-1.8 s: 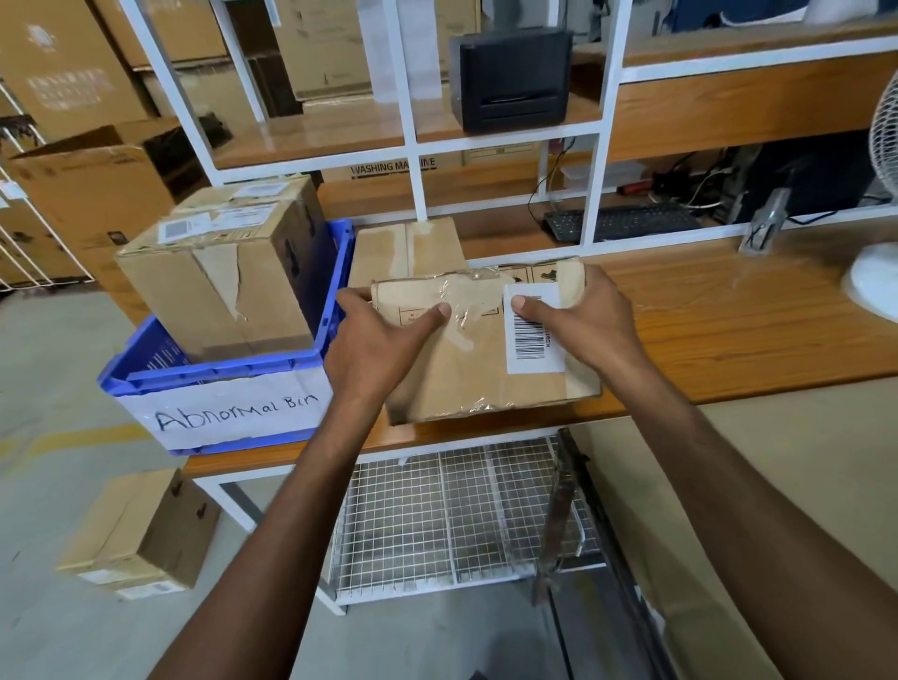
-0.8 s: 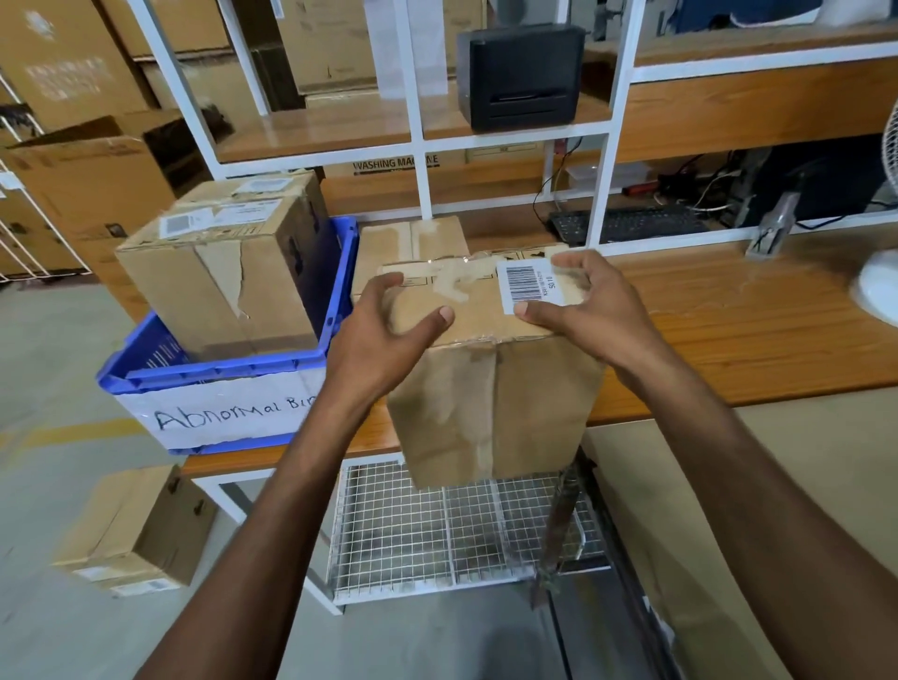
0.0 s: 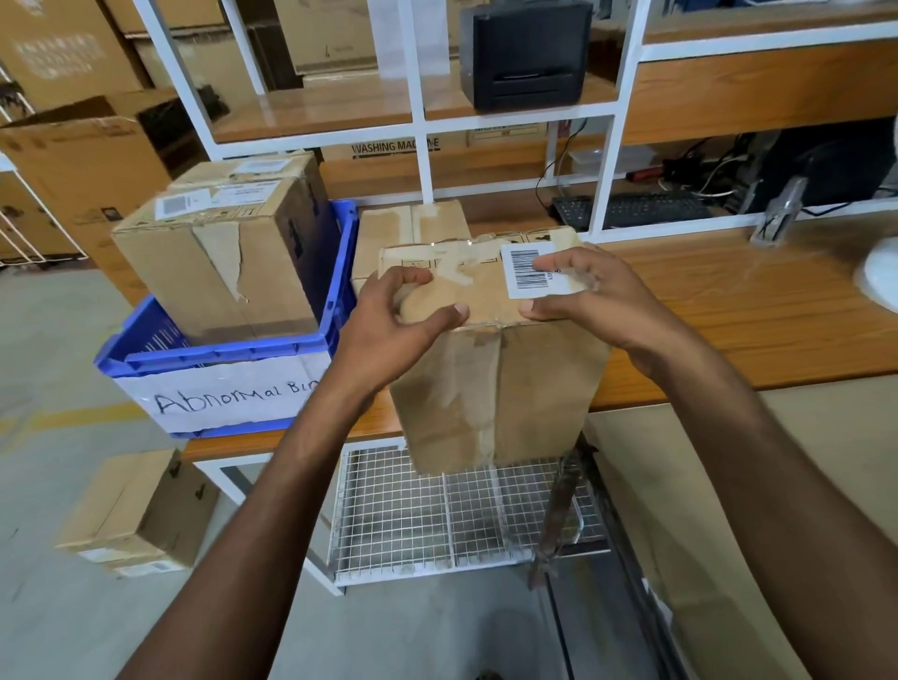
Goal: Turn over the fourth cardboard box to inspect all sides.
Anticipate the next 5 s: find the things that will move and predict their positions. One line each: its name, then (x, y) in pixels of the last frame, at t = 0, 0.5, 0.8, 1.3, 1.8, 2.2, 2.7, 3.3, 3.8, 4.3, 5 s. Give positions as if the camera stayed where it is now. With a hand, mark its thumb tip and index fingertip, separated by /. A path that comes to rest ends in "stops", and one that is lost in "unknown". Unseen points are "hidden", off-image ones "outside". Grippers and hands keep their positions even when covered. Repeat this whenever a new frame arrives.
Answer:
taped cardboard box with PICO logo and barcode labels: (494, 348) (492, 354) (496, 363) (480, 356) (478, 346) (478, 341) (477, 333) (473, 324) stops
left hand: (462, 301)/(432, 273) (466, 349)/(435, 290) (454, 284)/(416, 263) (449, 279)/(378, 234) (453, 285)/(370, 237) (452, 302)/(368, 252) (457, 329)/(370, 274) (465, 358)/(372, 306) (470, 379)/(385, 334) (469, 402)/(399, 361) (468, 422)/(401, 348)
right hand: (519, 308)/(531, 266) (538, 333)/(539, 278) (530, 276)/(550, 249) (506, 274)/(564, 206) (502, 284)/(571, 212) (508, 298)/(570, 239) (506, 329)/(568, 268) (507, 354)/(564, 294) (512, 378)/(562, 320) (511, 397)/(562, 338) (515, 407)/(562, 339)

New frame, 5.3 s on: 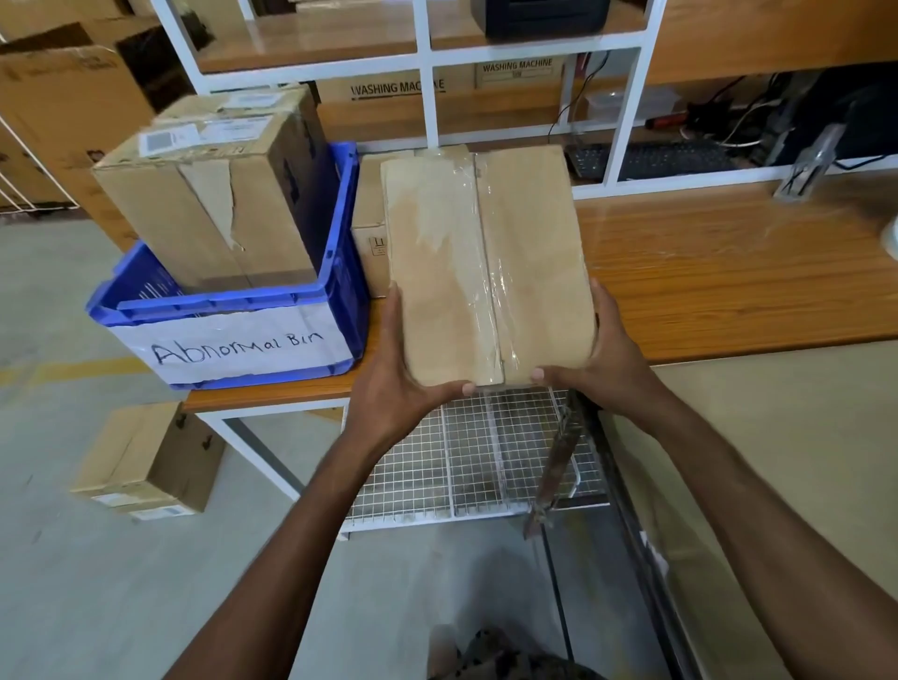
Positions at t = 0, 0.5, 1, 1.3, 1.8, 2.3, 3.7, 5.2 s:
taped cardboard box with PICO logo and barcode labels: (488, 266) (499, 314) (498, 301) (476, 268) (485, 271) (469, 256) (475, 271) (481, 303)
left hand: (477, 384)/(392, 285) (462, 304)/(416, 264) (448, 227)/(395, 228) (444, 246)/(359, 192) (449, 265)/(366, 209) (445, 249)/(344, 170) (446, 267)/(407, 206) (439, 168)/(403, 157)
right hand: (526, 375)/(583, 278) (548, 288)/(562, 249) (526, 220)/(568, 193) (507, 247)/(589, 165) (521, 244)/(588, 209) (502, 237)/(591, 160) (509, 267)/(539, 199) (504, 189)/(530, 157)

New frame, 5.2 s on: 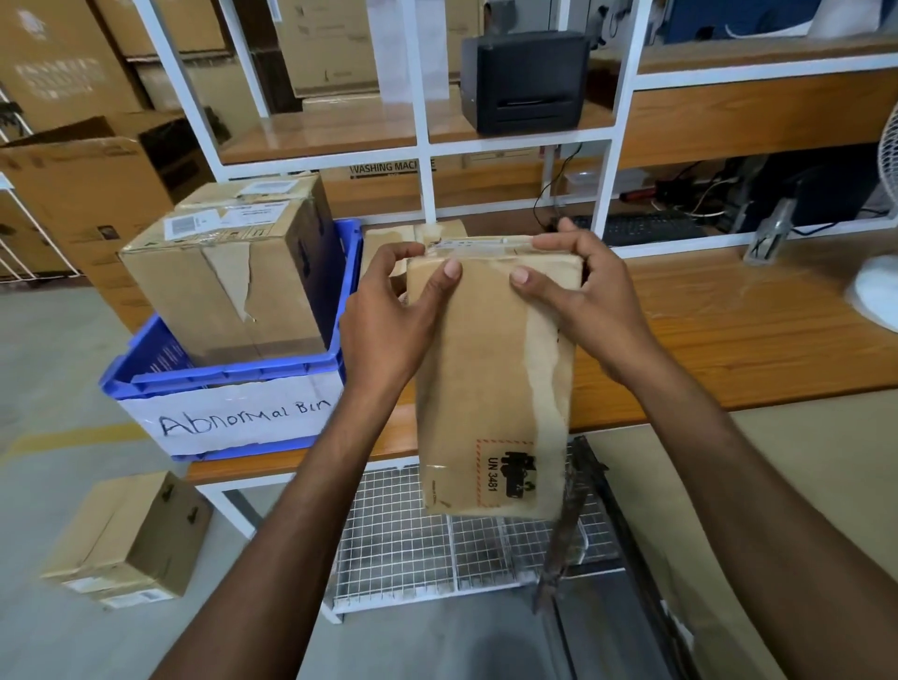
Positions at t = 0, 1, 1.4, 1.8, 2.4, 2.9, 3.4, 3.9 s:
left hand: (453, 256)/(418, 245) (483, 303)/(425, 279) (472, 340)/(412, 311) (474, 361)/(426, 312) (459, 383)/(424, 326) (462, 406)/(432, 349) (472, 392)/(434, 334) (473, 435)/(433, 349)
right hand: (510, 272)/(530, 242) (510, 293)/(545, 266) (505, 349)/(542, 295) (501, 360)/(535, 312) (493, 374)/(524, 332) (500, 391)/(535, 332) (500, 382)/(525, 325) (504, 409)/(520, 337)

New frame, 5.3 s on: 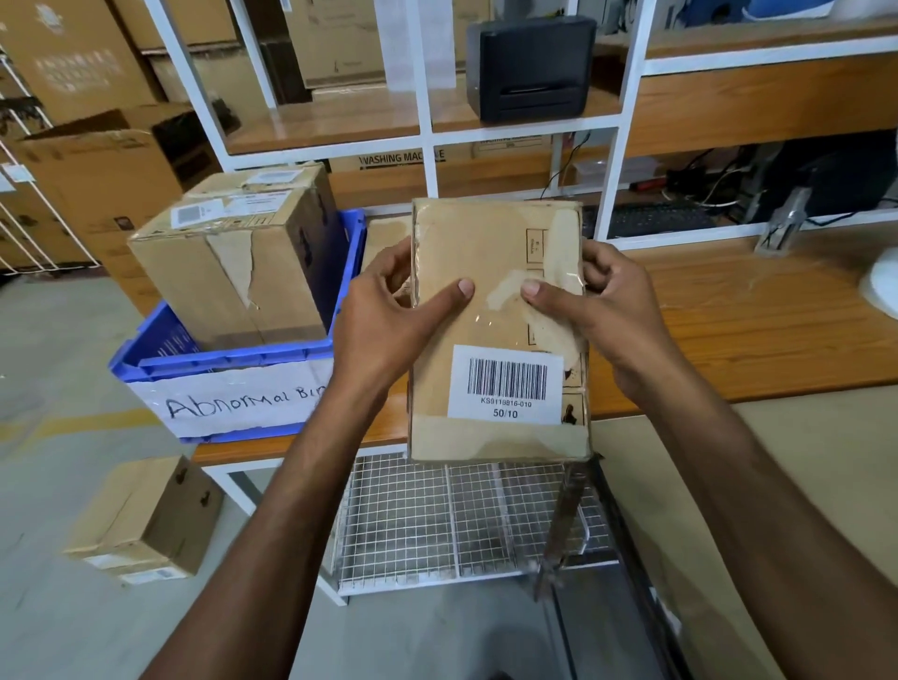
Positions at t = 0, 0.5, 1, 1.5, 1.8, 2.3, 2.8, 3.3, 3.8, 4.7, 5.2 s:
taped cardboard box with PICO logo and barcode labels: (498, 329) (495, 323) (481, 334) (476, 328) (475, 326) (475, 329) (483, 370) (477, 352) (478, 329) (483, 284) (503, 313)
left hand: (474, 281)/(423, 244) (475, 321)/(418, 246) (458, 325)/(420, 277) (457, 327)/(395, 263) (458, 311)/(419, 254) (465, 318)/(433, 271) (461, 291)/(407, 238) (466, 318)/(410, 247) (464, 331)/(416, 265) (464, 333)/(428, 271) (486, 354)/(444, 278)
right hand: (523, 295)/(556, 243) (505, 302)/(539, 215) (503, 326)/(528, 253) (498, 315)/(515, 275) (493, 299)/(537, 249) (498, 312)/(511, 265) (503, 274)/(538, 226) (492, 304)/(522, 248) (491, 326)/(518, 276) (499, 321)/(528, 262) (525, 332)/(555, 251)

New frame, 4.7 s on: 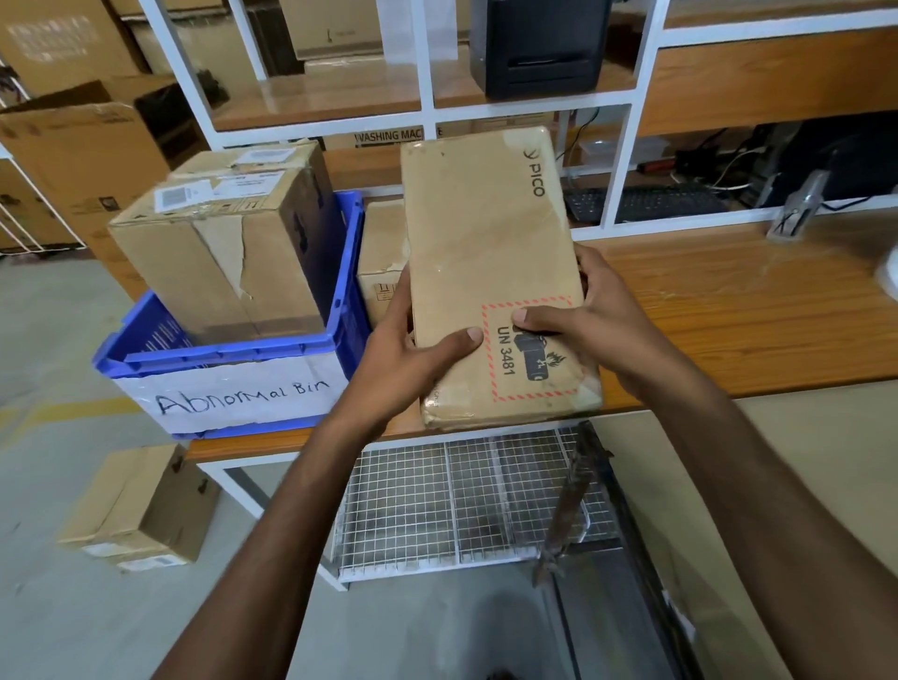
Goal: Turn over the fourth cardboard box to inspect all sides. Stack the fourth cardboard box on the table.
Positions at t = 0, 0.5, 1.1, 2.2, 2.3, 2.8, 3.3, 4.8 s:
taped cardboard box with PICO logo and barcode labels: (497, 278) (521, 311) (548, 332) (548, 352) (518, 379) (500, 381) (486, 374) (493, 364)
left hand: (476, 331)/(437, 262) (504, 358)/(457, 271) (550, 396)/(485, 254) (549, 468)/(513, 220) (530, 427)/(520, 215) (527, 348)/(511, 231) (545, 372)/(533, 271) (475, 444)/(422, 383)
right hand: (514, 319)/(545, 253) (546, 333)/(577, 242) (578, 394)/(578, 257) (624, 423)/(603, 268) (636, 413)/(589, 281) (587, 358)/(578, 282) (547, 407)/(573, 335) (534, 436)/(577, 366)

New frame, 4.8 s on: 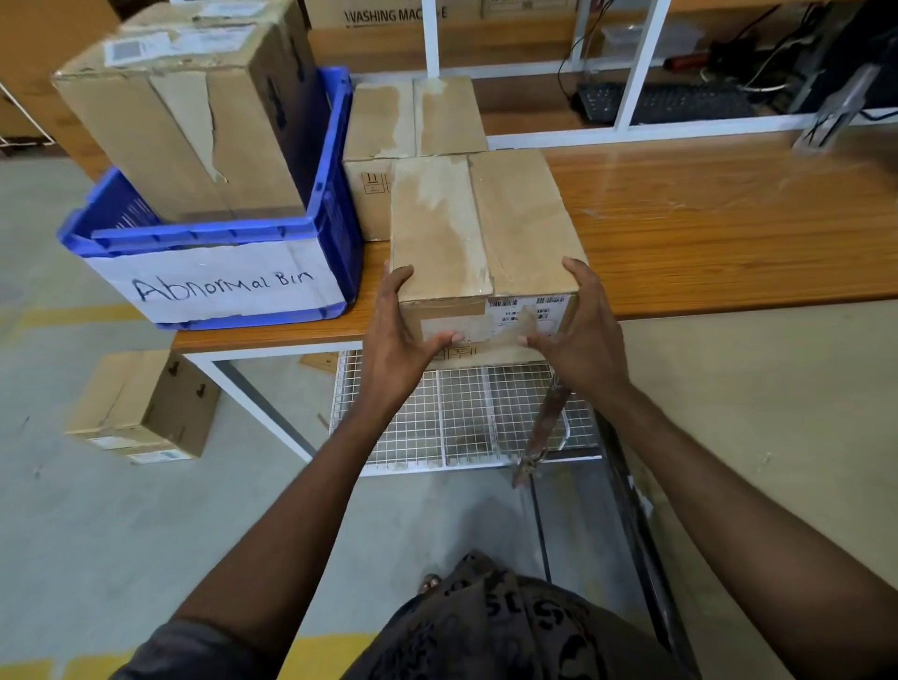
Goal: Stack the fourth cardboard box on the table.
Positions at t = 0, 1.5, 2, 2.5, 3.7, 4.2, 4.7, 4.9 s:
taped cardboard box with PICO logo and barcode labels: (483, 257) (500, 178) (432, 61) (450, 28) (409, 39) (405, 41) (397, 36) (391, 35)
left hand: (460, 337)/(407, 273) (446, 287)/(380, 177) (385, 156)/(306, 46) (410, 106)/(348, 13) (373, 89)/(328, 29) (368, 98)/(329, 12) (346, 100)/(316, 17) (314, 76)/(306, 29)
right hand: (520, 333)/(570, 262) (563, 275)/(639, 181) (490, 148)/(560, 43) (498, 99)/(556, 9) (445, 79)/(478, 9) (442, 76)/(478, 8) (449, 85)/(490, 10) (437, 84)/(472, 35)

